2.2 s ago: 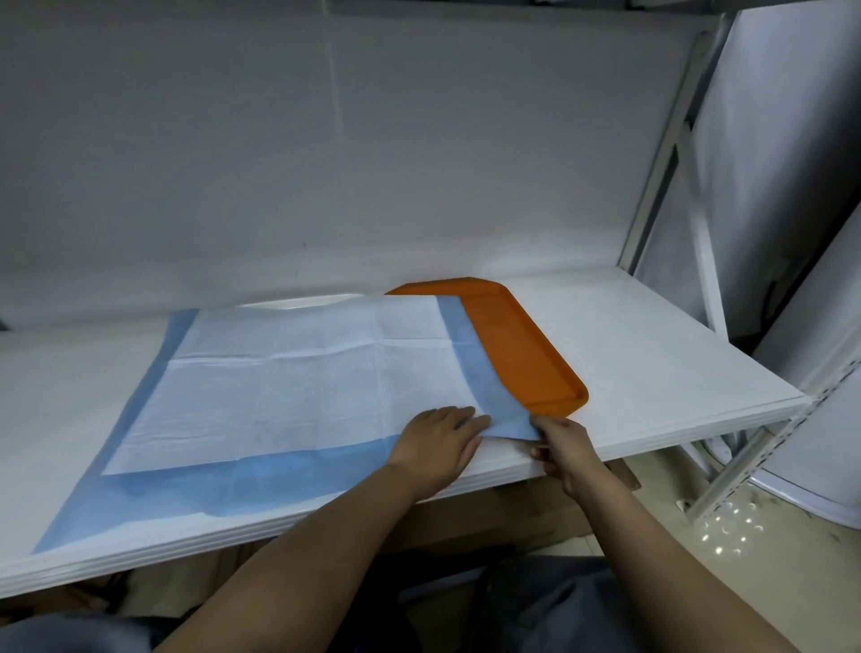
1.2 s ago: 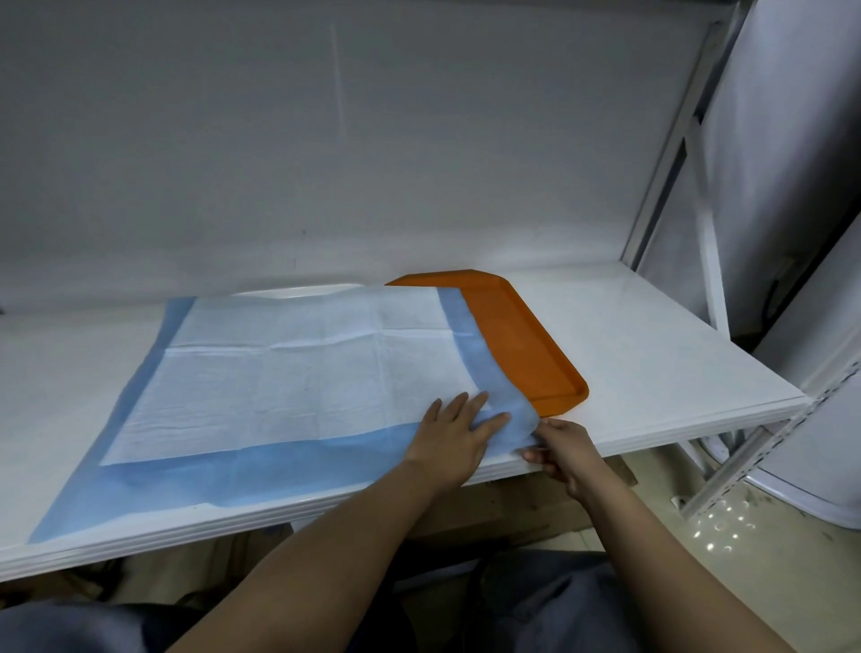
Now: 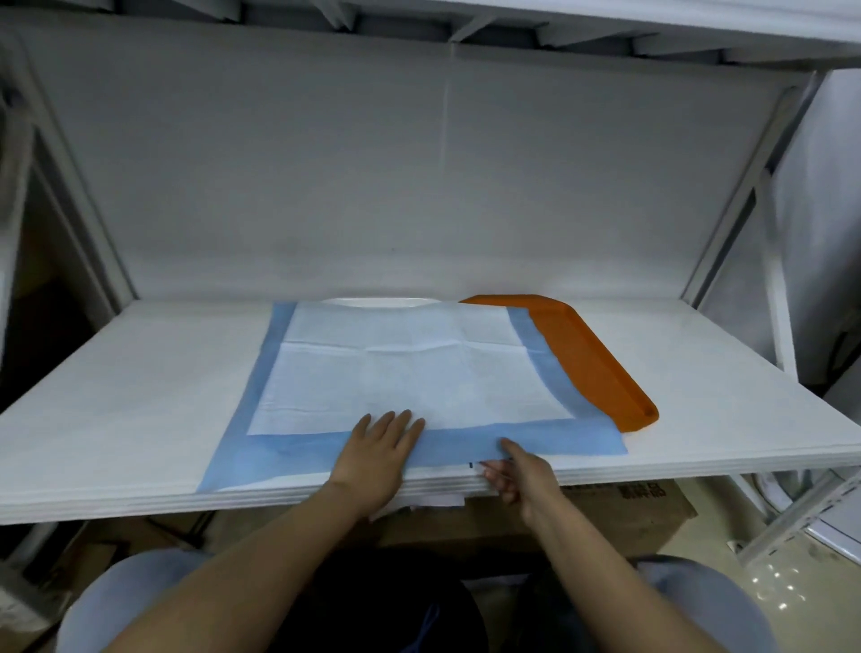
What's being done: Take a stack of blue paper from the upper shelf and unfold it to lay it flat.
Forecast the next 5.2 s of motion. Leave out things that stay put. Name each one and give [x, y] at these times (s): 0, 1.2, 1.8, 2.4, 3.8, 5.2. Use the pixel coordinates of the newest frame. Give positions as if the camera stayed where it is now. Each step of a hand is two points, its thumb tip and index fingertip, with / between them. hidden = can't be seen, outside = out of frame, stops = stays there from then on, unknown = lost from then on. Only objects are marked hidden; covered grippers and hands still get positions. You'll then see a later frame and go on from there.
blue-edged white paper pad: [410, 380] [401, 386] [392, 380] [400, 378] [386, 376] [396, 375]
left hand: [397, 455]/[420, 408] [216, 413]/[222, 437] [219, 422]/[205, 432] [255, 451]/[193, 403] [252, 387]/[256, 394] [257, 378]/[228, 356]
right hand: [499, 444]/[492, 455] [312, 422]/[299, 430] [247, 467]/[260, 483] [287, 368]/[288, 394] [267, 375]/[289, 348] [328, 410]/[357, 388]

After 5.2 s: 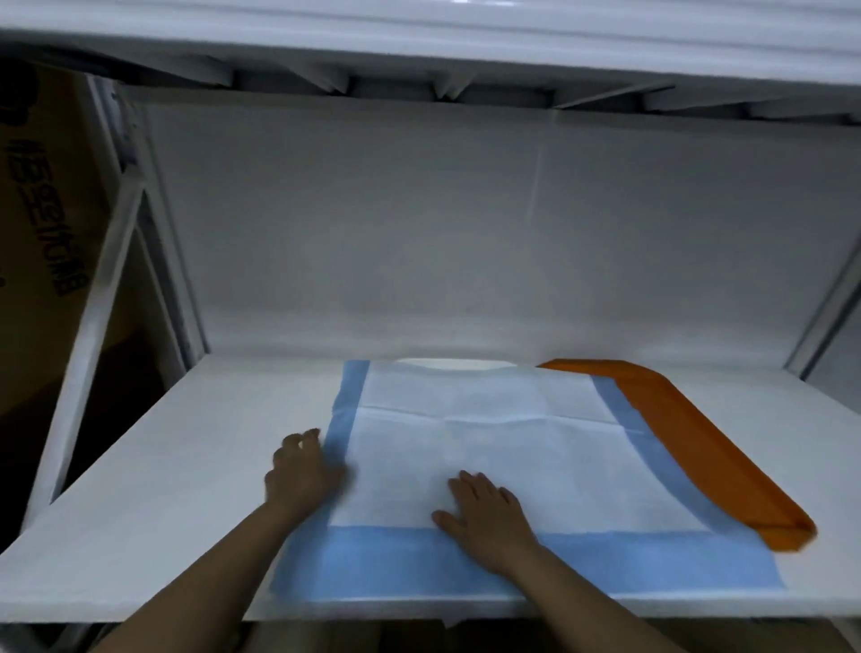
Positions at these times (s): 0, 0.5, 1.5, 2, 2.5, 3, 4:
blue-edged white paper pad: [500, 464] [507, 473] [514, 471] [526, 478] [512, 475] [471, 477] [403, 467]
left hand: [344, 459]/[312, 429] [604, 547]/[571, 484] [723, 577]/[699, 501] [714, 470]/[695, 452] [719, 454]/[661, 429] [558, 386]/[537, 373] [351, 453]/[319, 444]
right hand: [434, 511]/[449, 472] [636, 519]/[644, 497] [696, 490]/[703, 496] [694, 443]/[682, 449] [635, 376]/[635, 387] [518, 338]/[523, 339] [429, 445]/[443, 422]

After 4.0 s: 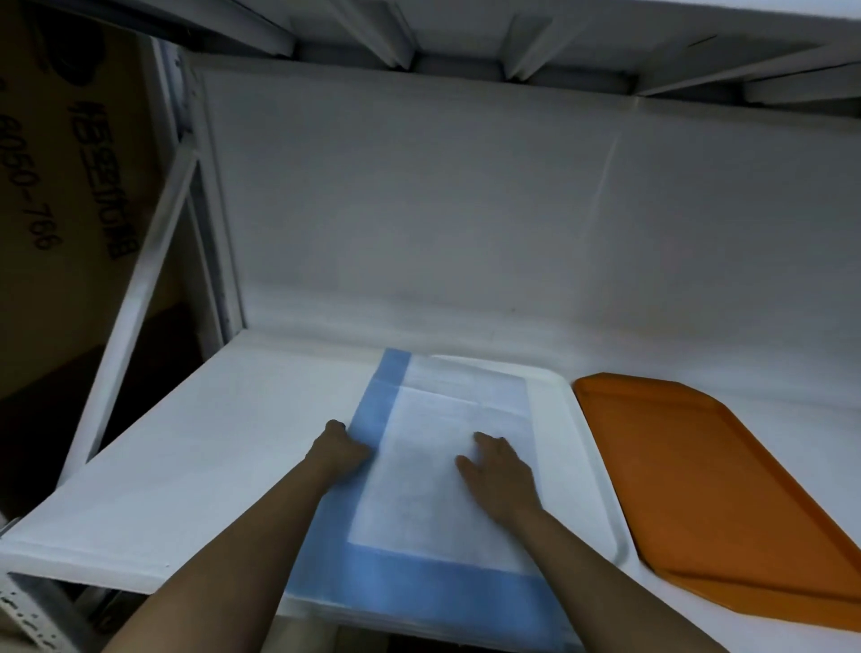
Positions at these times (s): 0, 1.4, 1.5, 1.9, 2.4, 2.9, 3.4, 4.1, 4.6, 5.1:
blue-edged white paper pad: [430, 471] [430, 479] [429, 479] [498, 503] [492, 485] [490, 469] [475, 472] [492, 457] [521, 472] [509, 479]
left hand: [378, 450]/[346, 436] [381, 434]/[343, 438] [382, 434]/[345, 444] [418, 427]/[386, 391] [498, 446]/[484, 412] [494, 417]/[486, 388] [421, 383]/[394, 362] [421, 373]/[415, 371] [421, 285]/[447, 296] [460, 281]/[449, 290]
right hand: [460, 452]/[476, 429] [509, 452]/[508, 458] [505, 456]/[504, 450] [572, 469]/[580, 452] [499, 438]/[507, 411] [501, 405]/[504, 382] [502, 400]/[514, 374] [543, 375]/[551, 367] [616, 329]/[623, 324] [667, 353]/[659, 352]

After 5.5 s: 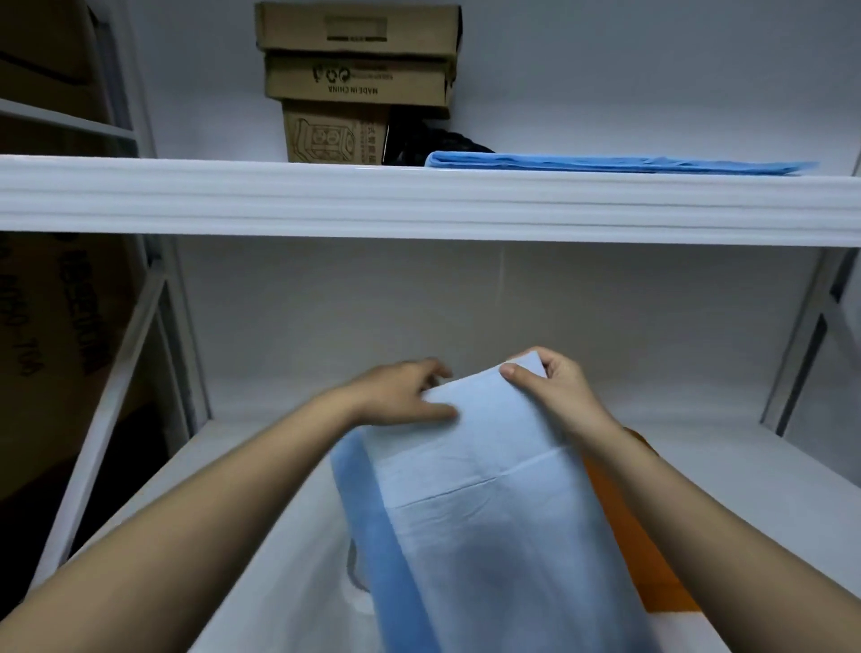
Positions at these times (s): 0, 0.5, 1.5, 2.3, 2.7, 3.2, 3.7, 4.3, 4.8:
blue-edged white paper pad: [484, 532] [481, 534] [475, 496] [673, 531] [641, 526] [628, 539] [607, 509] [608, 510] [623, 513]
left hand: [456, 409]/[452, 378] [411, 403]/[383, 424] [454, 349]/[451, 355] [573, 425]/[579, 421] [551, 462]/[555, 459] [541, 485]/[539, 459] [555, 476]/[547, 464] [574, 494]/[556, 469] [609, 555]/[596, 543]
right hand: [502, 368]/[507, 373] [543, 342]/[527, 356] [596, 447]/[579, 434] [754, 417]/[741, 415] [691, 451]/[692, 427] [691, 506]/[669, 496] [682, 502]/[665, 495] [634, 486]/[645, 473] [705, 536]/[702, 538]

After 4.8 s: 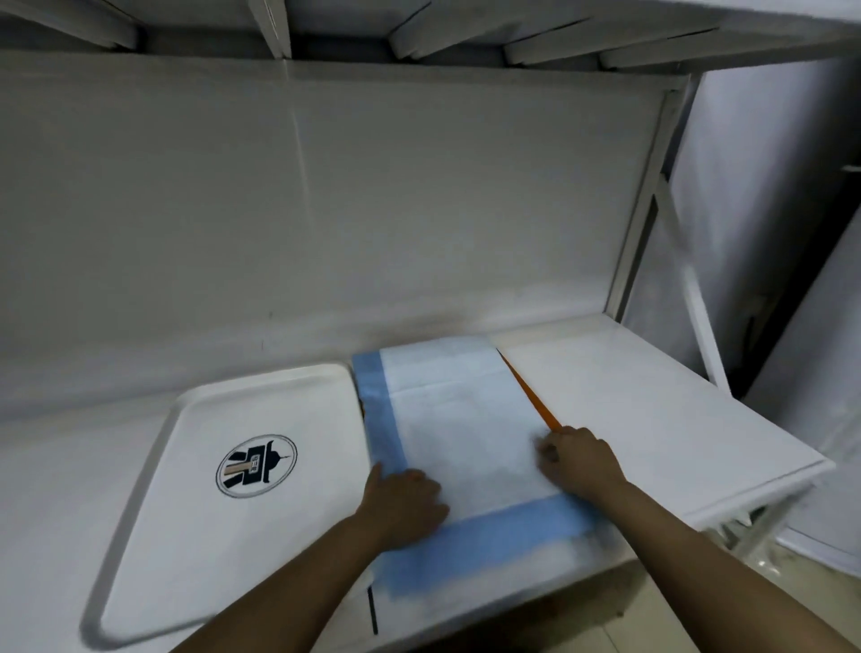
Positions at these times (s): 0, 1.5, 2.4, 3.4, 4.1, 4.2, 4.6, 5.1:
blue-edged white paper pad: [464, 444] [463, 446] [463, 438] [462, 431] [464, 440] [466, 442] [468, 442] [463, 424]
left hand: [444, 501]/[436, 485] [484, 527]/[483, 490] [536, 495]/[517, 494] [405, 566]/[407, 522] [407, 492]/[432, 513] [431, 521]/[429, 523] [409, 527]/[410, 501] [399, 505]/[405, 494]
right hand: [545, 449]/[544, 449] [573, 470]/[565, 468] [571, 463]/[557, 451] [574, 455]/[563, 443] [576, 460]/[566, 456] [575, 466]/[568, 466] [589, 477]/[575, 467] [584, 462]/[577, 460]

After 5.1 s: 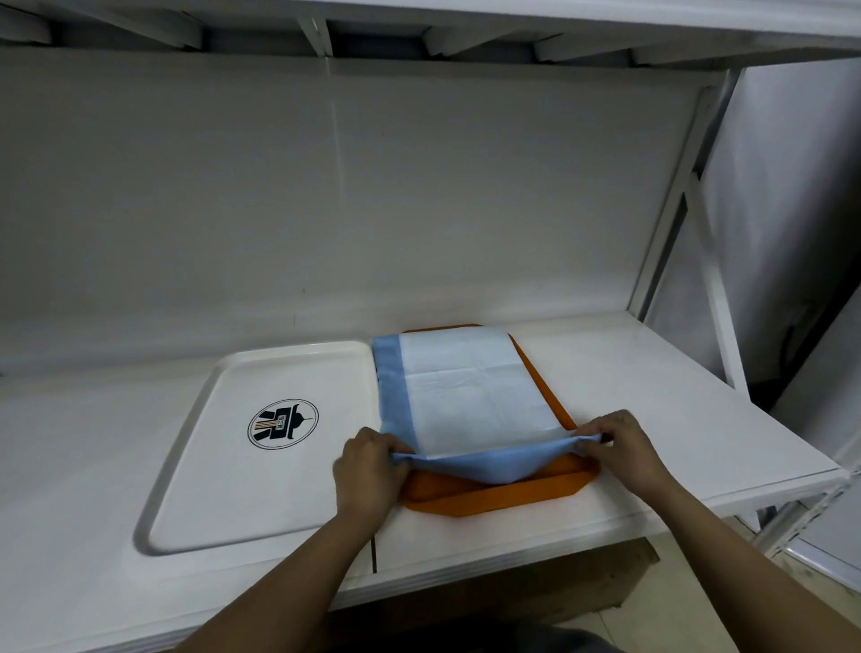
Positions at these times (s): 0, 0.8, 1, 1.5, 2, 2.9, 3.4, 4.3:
blue-edged white paper pad: [467, 397] [468, 402] [468, 405] [468, 407] [463, 402] [470, 412] stops
left hand: [403, 462]/[409, 454] [375, 510]/[400, 493] [378, 530]/[399, 504] [438, 491]/[422, 484] [476, 461]/[458, 422] [459, 410]/[439, 376] [452, 382]/[433, 353] [438, 365]/[415, 340]
right hand: [579, 442]/[572, 440] [598, 492]/[583, 445] [605, 508]/[585, 465] [603, 473]/[599, 465] [504, 440]/[518, 409] [460, 396]/[474, 373] [474, 357]/[486, 341] [474, 350]/[488, 338]

